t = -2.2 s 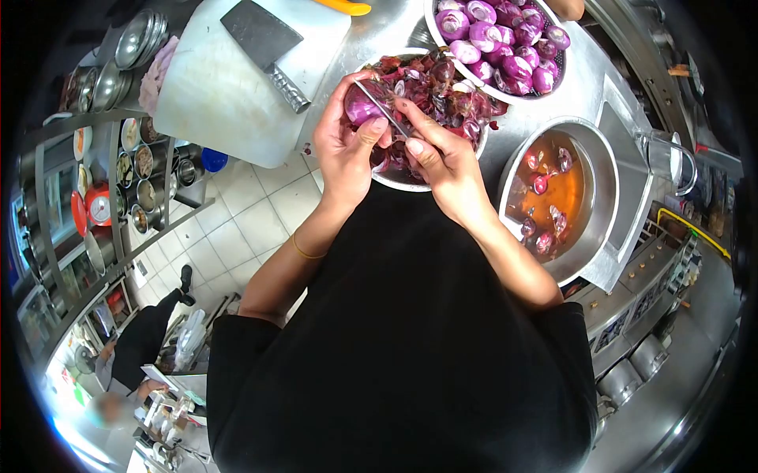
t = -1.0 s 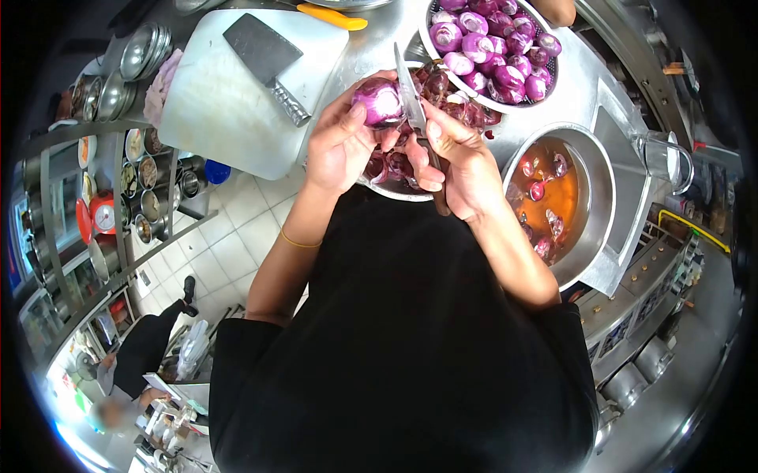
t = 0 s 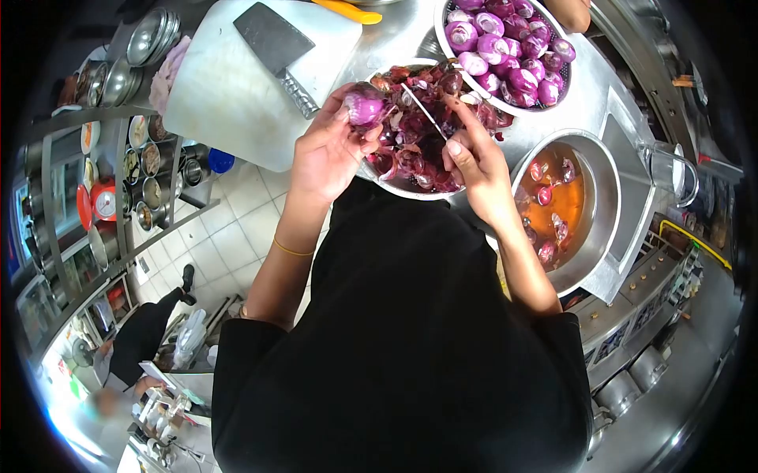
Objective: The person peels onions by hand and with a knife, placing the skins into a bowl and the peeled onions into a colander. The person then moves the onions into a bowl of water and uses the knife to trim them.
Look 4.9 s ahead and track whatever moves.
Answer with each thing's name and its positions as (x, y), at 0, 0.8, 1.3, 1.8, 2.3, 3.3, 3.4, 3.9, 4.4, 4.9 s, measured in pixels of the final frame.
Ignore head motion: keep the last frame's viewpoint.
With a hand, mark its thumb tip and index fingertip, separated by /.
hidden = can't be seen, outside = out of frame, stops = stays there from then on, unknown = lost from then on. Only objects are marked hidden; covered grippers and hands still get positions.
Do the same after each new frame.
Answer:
small paring knife: (431, 119) (457, 94) (414, 130) (458, 84) (423, 130) (403, 134) (401, 129) (462, 108) (442, 116) (413, 145)
red onion: (365, 108) (384, 125) (391, 123) (407, 134) (381, 115) (394, 117) (393, 117) (395, 121) (381, 123) (390, 126)
left hand: (339, 109)/(359, 86) (373, 126)/(375, 95) (378, 122)/(379, 91) (396, 140)/(397, 95) (392, 127)/(370, 93) (406, 130)/(368, 89) (408, 132)/(367, 90) (409, 136)/(368, 91) (395, 129)/(379, 94) (397, 136)/(381, 104)
right hand: (446, 145)/(451, 97) (473, 119)/(461, 88) (445, 151)/(425, 106) (475, 114)/(465, 83) (447, 149)/(450, 102) (428, 155)/(421, 106) (429, 154)/(419, 107) (469, 124)/(461, 94) (456, 135)/(450, 116) (441, 166)/(431, 121)

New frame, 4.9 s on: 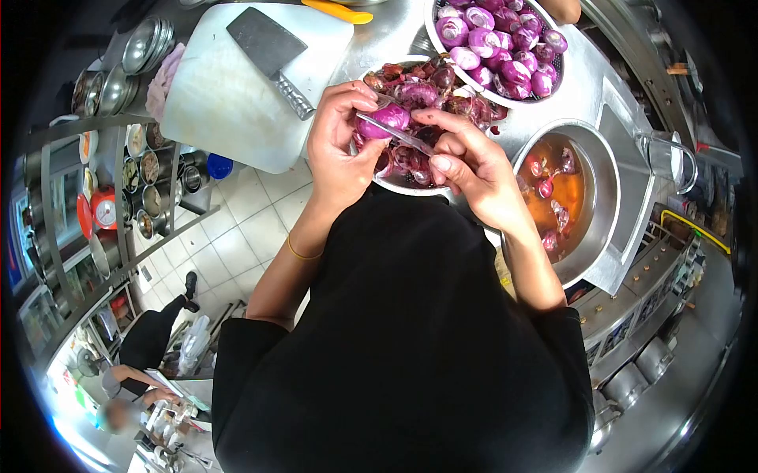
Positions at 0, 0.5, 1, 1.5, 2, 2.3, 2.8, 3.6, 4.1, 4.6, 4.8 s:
small paring knife: (406, 138) (400, 142) (437, 132) (419, 113) (443, 109) (402, 132) (396, 133) (410, 122) (462, 96) (400, 125) (396, 113)
red onion: (383, 121) (380, 118) (367, 108) (377, 108) (378, 116) (373, 112) (371, 114) (375, 120) (385, 119) stops
left hand: (390, 130)/(372, 99) (389, 130)/(371, 102) (362, 111)/(359, 78) (373, 124)/(361, 82) (391, 132)/(361, 96) (389, 128)/(356, 94) (388, 135)/(353, 97) (372, 141)/(365, 78) (391, 138)/(381, 84) (400, 136)/(380, 84) (402, 138)/(382, 87)
right hand: (435, 157)/(423, 113) (432, 156)/(412, 130) (453, 144)/(445, 119) (433, 130)/(418, 103) (452, 128)/(443, 99) (428, 155)/(420, 108) (422, 154)/(409, 114) (431, 142)/(414, 110) (472, 115)/(462, 87) (431, 147)/(420, 101) (428, 140)/(412, 108)

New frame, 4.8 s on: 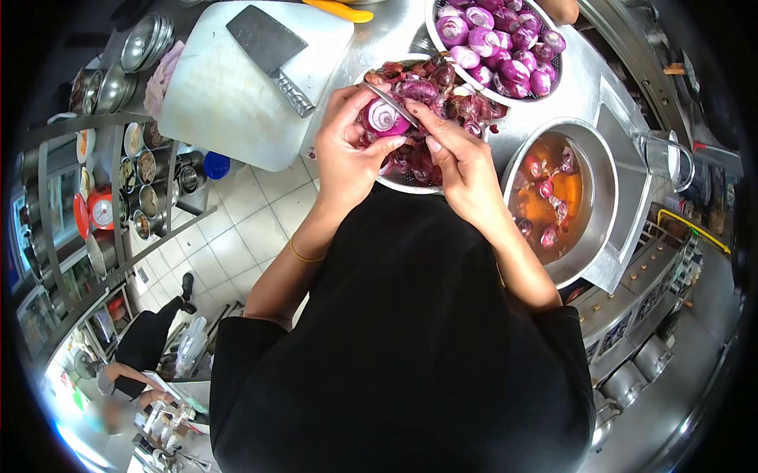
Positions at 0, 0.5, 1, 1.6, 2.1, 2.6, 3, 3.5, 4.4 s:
small paring knife: (399, 109) (436, 128) (451, 116) (400, 137) (424, 124) (466, 168) (618, 256) (578, 197) (605, 257)
red onion: (386, 117) (368, 105) (360, 111) (379, 111) (375, 126) (443, 36) (566, 77) hidden hidden
red onion: hidden hidden hidden hidden hidden hidden hidden (572, 169) (595, 242)
left hand: (405, 134)/(385, 83) (355, 109)/(374, 78) (334, 107)/(363, 92) (388, 141)/(358, 90) (382, 153)/(350, 107) (458, 37)/(466, 32) (560, 86)/(576, 86) (563, 173)/(581, 156) (599, 242)/(602, 222)
right hand: (431, 136)/(415, 104) (453, 140)/(452, 108) (466, 147)/(469, 112) (426, 163)/(419, 111) (440, 146)/(423, 116) (478, 191)/(492, 146) (605, 276)/(627, 258) (575, 207)/(578, 206) (602, 272)/(610, 257)

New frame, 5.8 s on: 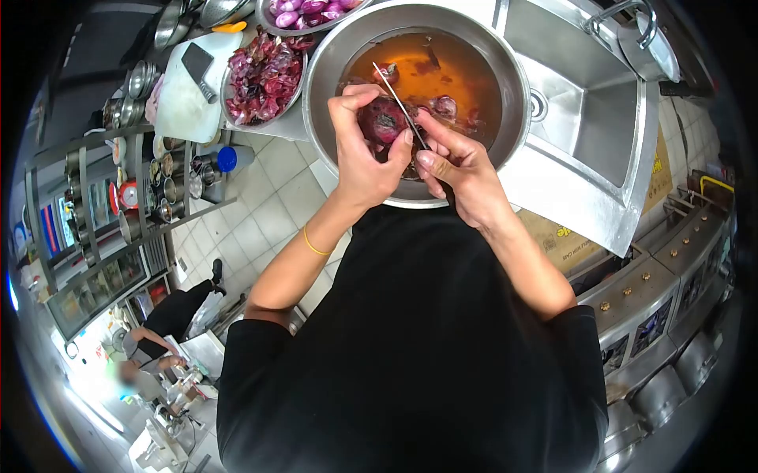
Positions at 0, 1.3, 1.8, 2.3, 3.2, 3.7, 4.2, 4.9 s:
small paring knife: (405, 115) (201, 82) (202, 49) (208, 59) (210, 85) (211, 77) (213, 79) (210, 70)
red onion: (383, 121) (190, 90) (181, 88) (205, 84) (195, 86) (191, 78) (192, 76) (198, 79)
left hand: (404, 121)/(375, 91) (180, 95)/(198, 73) (167, 98)/(190, 66) (200, 88)/(211, 70) (196, 83)/(191, 72) (192, 79)/(186, 66) (193, 78)/(188, 63) (197, 81)/(198, 65)
right hand: (419, 152)/(415, 110) (201, 89)/(204, 78) (208, 63)/(204, 56) (220, 71)/(213, 63) (221, 93)/(227, 58) (220, 90)/(223, 66) (222, 92)/(223, 68) (217, 82)/(223, 65)

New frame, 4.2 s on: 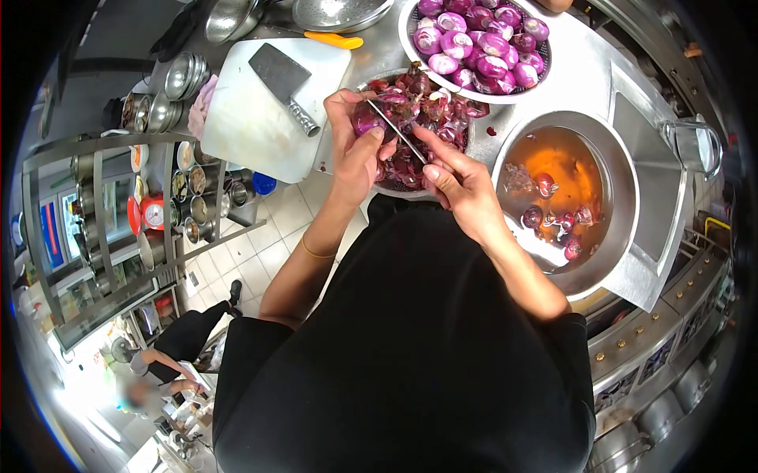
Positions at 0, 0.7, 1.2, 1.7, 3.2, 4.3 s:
small paring knife: (403, 137) (391, 119) (382, 107) (362, 117) (384, 110) (370, 136)
red onion: (371, 121) (376, 128) (375, 130) (358, 140) (349, 127) (336, 126)
left hand: (377, 126)/(357, 94) (384, 134)/(368, 102) (386, 133)/(359, 100) (358, 142)/(339, 115) (346, 133)/(344, 103) (364, 140)/(338, 94)
right hand: (424, 167)/(419, 127) (411, 145)/(409, 118) (408, 132)/(398, 125) (385, 136)/(384, 151) (403, 128)/(383, 124) (403, 147)/(389, 112)

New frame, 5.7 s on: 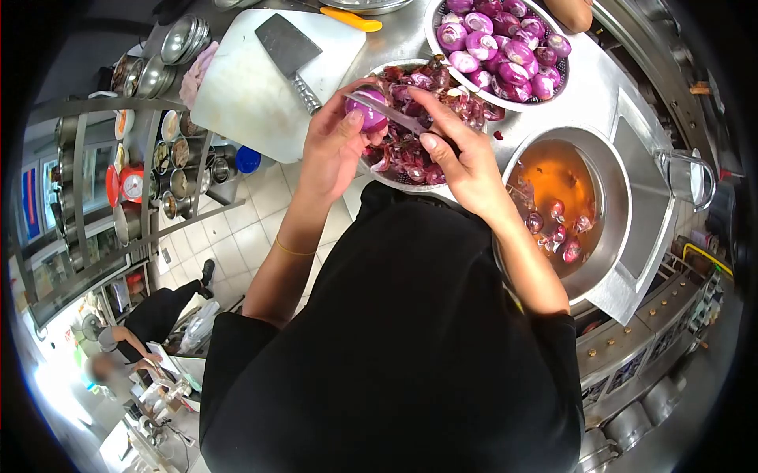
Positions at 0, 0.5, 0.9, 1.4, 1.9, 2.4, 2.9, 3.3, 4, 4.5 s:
small paring knife: (399, 118) (394, 105) (413, 96) (448, 71) (473, 65) (456, 69) (459, 126) (474, 178) (617, 271) (630, 261)
red onion: (366, 109) (392, 127) (403, 136) (398, 132) (376, 126) (338, 108) (379, 37) (505, 29) hidden hidden
left hand: (360, 103)/(373, 78) (394, 131)/(392, 84) (398, 137)/(401, 99) (393, 141)/(396, 97) (388, 141)/(373, 85) (340, 126)/(344, 82) (387, 47)/(392, 15) (502, 38)/(514, 15) (567, 216)/(584, 214) (600, 215)/(596, 209)
right hand: (427, 133)/(419, 88) (424, 127)/(406, 95) (437, 119)/(419, 94) (463, 96)/(449, 74) (484, 88)/(470, 61) (458, 95)/(455, 65) (462, 153)/(466, 141) (476, 212)/(509, 170) (604, 281)/(603, 277) (630, 279)/(639, 264)

